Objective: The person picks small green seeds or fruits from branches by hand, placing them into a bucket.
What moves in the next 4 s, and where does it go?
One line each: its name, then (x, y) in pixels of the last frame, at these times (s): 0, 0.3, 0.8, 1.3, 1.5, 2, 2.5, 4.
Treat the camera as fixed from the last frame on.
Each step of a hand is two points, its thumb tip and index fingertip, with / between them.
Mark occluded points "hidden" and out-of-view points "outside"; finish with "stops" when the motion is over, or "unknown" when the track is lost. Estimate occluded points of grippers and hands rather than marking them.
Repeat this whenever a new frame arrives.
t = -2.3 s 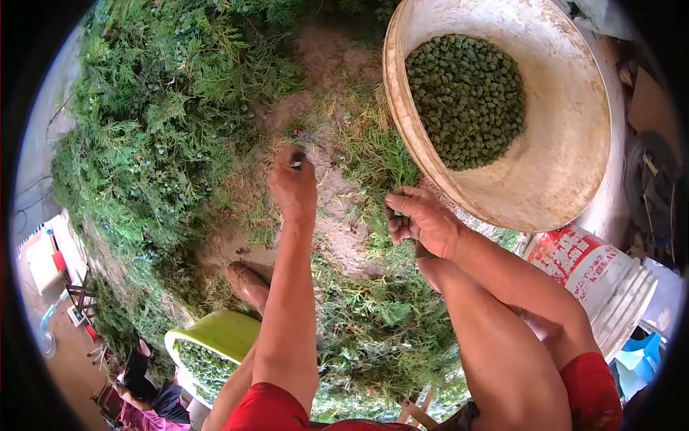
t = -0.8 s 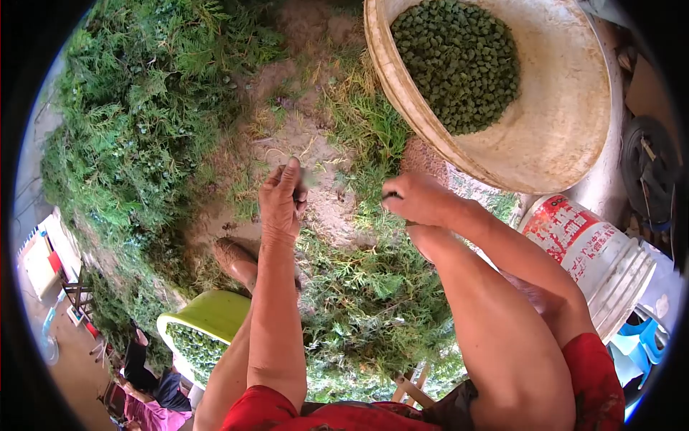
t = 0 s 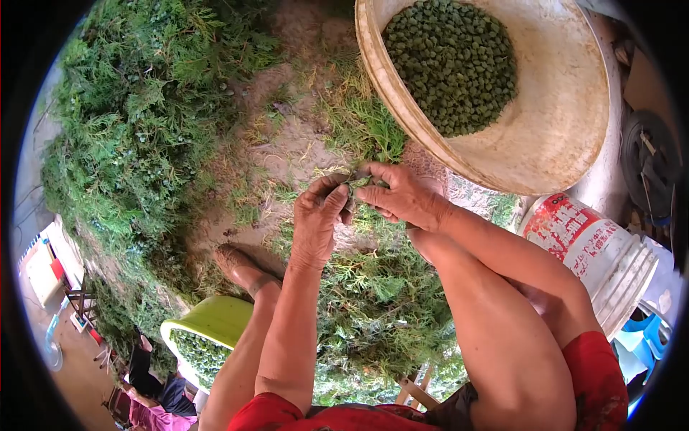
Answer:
handful of green seeds: hidden hidden (394, 172) (393, 200) (391, 198) (394, 196) (382, 197) (372, 193)
left hand: (344, 185)/(348, 182) (357, 193)/(355, 186) (325, 180)/(333, 176) (293, 136)/(296, 126) (322, 84)/(317, 78) (294, 142)/(298, 140) (293, 153)/(290, 147) (254, 139)/(262, 122)
right hand: (358, 193)/(358, 191) (355, 189)/(356, 188) (370, 183)/(374, 184) (376, 166)/(385, 191) (374, 167)/(383, 190) (383, 167)/(376, 187) (373, 168)/(366, 186) (358, 168)/(355, 185)

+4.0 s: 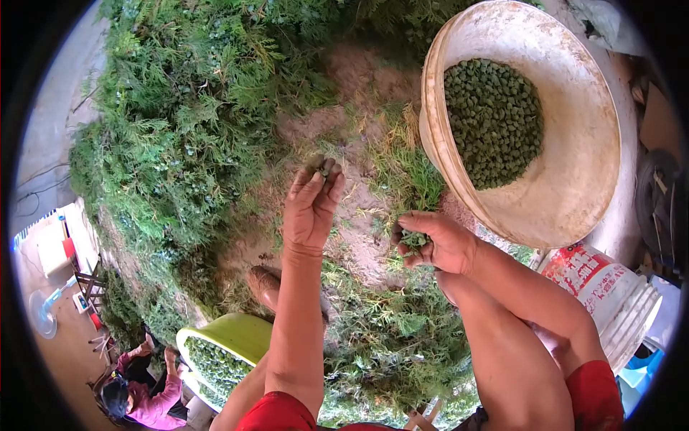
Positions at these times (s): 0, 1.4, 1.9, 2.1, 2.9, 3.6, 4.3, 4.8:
left hand: (311, 176)/(319, 161) (374, 222)/(381, 216) (408, 259)/(410, 260) (390, 258)/(395, 252) (375, 211)/(373, 206) (409, 237)/(407, 226) (257, 204)/(252, 199) (267, 212)/(263, 206)
right hand: (404, 216)/(398, 229) (458, 308)/(442, 299) (421, 271)/(417, 260) (423, 294)/(417, 288) (424, 240)/(422, 243) (420, 221)/(409, 233) (409, 244)/(404, 241) (409, 236)/(407, 235)

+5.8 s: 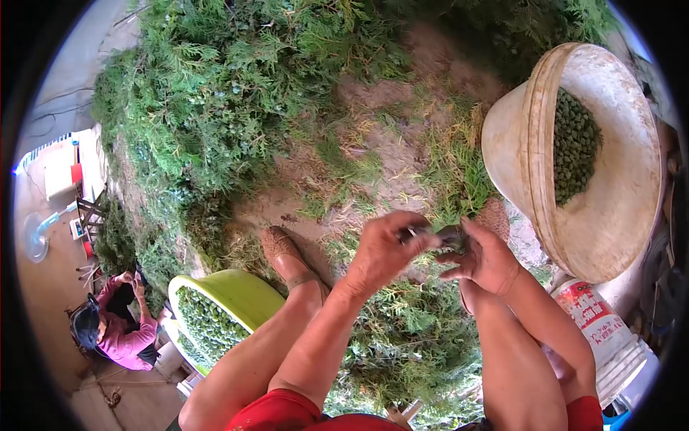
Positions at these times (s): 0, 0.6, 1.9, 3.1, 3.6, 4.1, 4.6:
handful of green seeds: (454, 239) (466, 257) (468, 246) (467, 257) (471, 251) stops
left hand: (430, 233)/(427, 228) (280, 152)/(277, 150) (365, 164)/(359, 144) (321, 124)/(312, 117) (325, 157)/(332, 151) (351, 171)/(363, 163) (338, 118)/(333, 116)
right hand: (467, 214)/(444, 234) (460, 237)/(447, 244) (466, 221)/(456, 237) (461, 235)/(459, 251) (466, 228)/(464, 243) stops

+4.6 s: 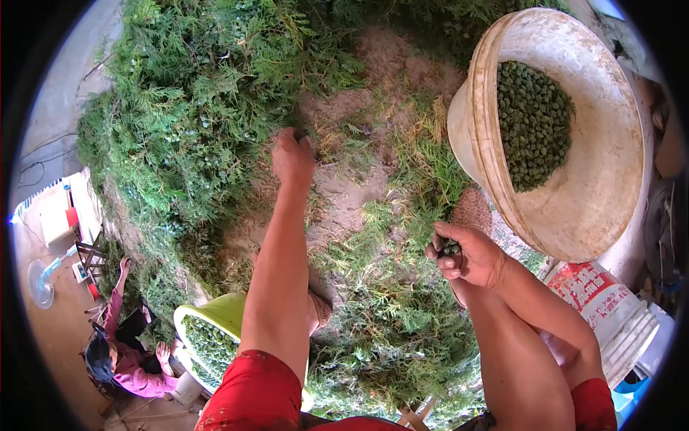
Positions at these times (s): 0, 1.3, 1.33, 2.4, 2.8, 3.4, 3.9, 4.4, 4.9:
handful of green seeds: (449, 249) (436, 240) (436, 242) (442, 275) hidden hidden hidden hidden hidden
cypress branch with brown stem: hidden hidden hidden (295, 175) (294, 161) (220, 238) (231, 332) hidden hidden
left hand: (302, 136)/(298, 135) (414, 233)/(418, 221) (402, 214)/(406, 202) (288, 196)/(290, 197) (297, 177)/(298, 154) (167, 195)/(213, 137) (158, 328)/(152, 262) unknown
right hand: (441, 224)/(441, 244) (438, 218)/(424, 233) (438, 220)/(425, 235) (426, 252)/(422, 267) (424, 266)/(422, 275) (445, 268)/(437, 286) unknown

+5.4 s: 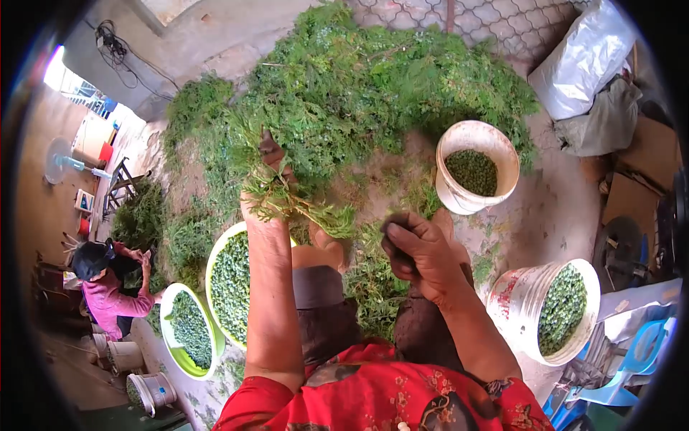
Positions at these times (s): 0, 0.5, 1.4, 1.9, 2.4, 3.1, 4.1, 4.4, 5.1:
cypress branch with brown stem: (282, 196) (308, 213) (389, 279) (400, 272) hidden hidden hidden hidden hidden
left hand: (257, 156)/(265, 128) (280, 150)/(294, 122) (391, 306)/(389, 307) (399, 288)/(397, 291) (411, 292)/(408, 294) (416, 253)/(418, 250) (425, 267)/(424, 262) (426, 266)/(427, 261) (390, 216)/(395, 217)
right hand: (396, 224)/(393, 230) (452, 241)/(444, 240) (441, 211)/(441, 215) (434, 233)/(433, 235) (433, 236)/(432, 236) (441, 216)/(442, 216) (448, 208)/(446, 216) (440, 208)/(441, 202) (434, 204)/(437, 200)

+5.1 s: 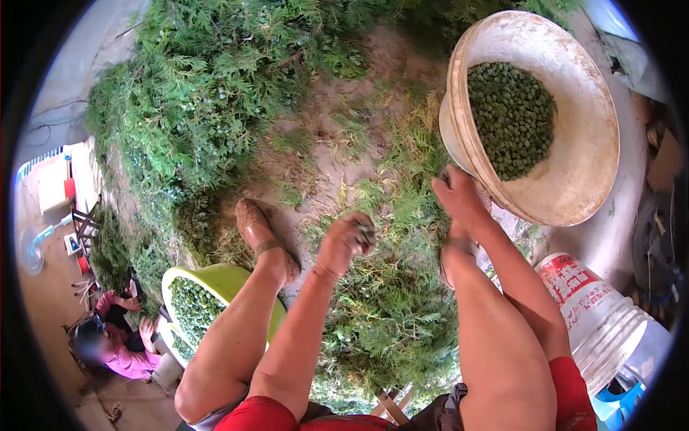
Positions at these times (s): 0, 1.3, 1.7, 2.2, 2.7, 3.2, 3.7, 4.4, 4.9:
small green cypress sprig: hidden (343, 124) (360, 173) (376, 184) hidden hidden hidden hidden hidden
leafy cypress sprig with seeds: hidden hidden hidden hidden (342, 60) (334, 87) (388, 151) (407, 178) (386, 182)
left hand: (358, 228)/(367, 228) (333, 119)/(336, 117) (340, 153)/(364, 145) (369, 166)/(374, 158) (336, 82)/(345, 58) (320, 101)/(325, 89) (370, 166)/(374, 152) (421, 178)/(402, 178) (390, 171)/(386, 163)
right hand: (442, 177)/(447, 170) (445, 196)/(446, 219) (399, 176)/(391, 182) (411, 189)/(406, 204) (444, 181)/(447, 204) (440, 193)/(445, 213) (432, 172)/(426, 177) (407, 196)/(407, 189) (428, 200)/(417, 203)

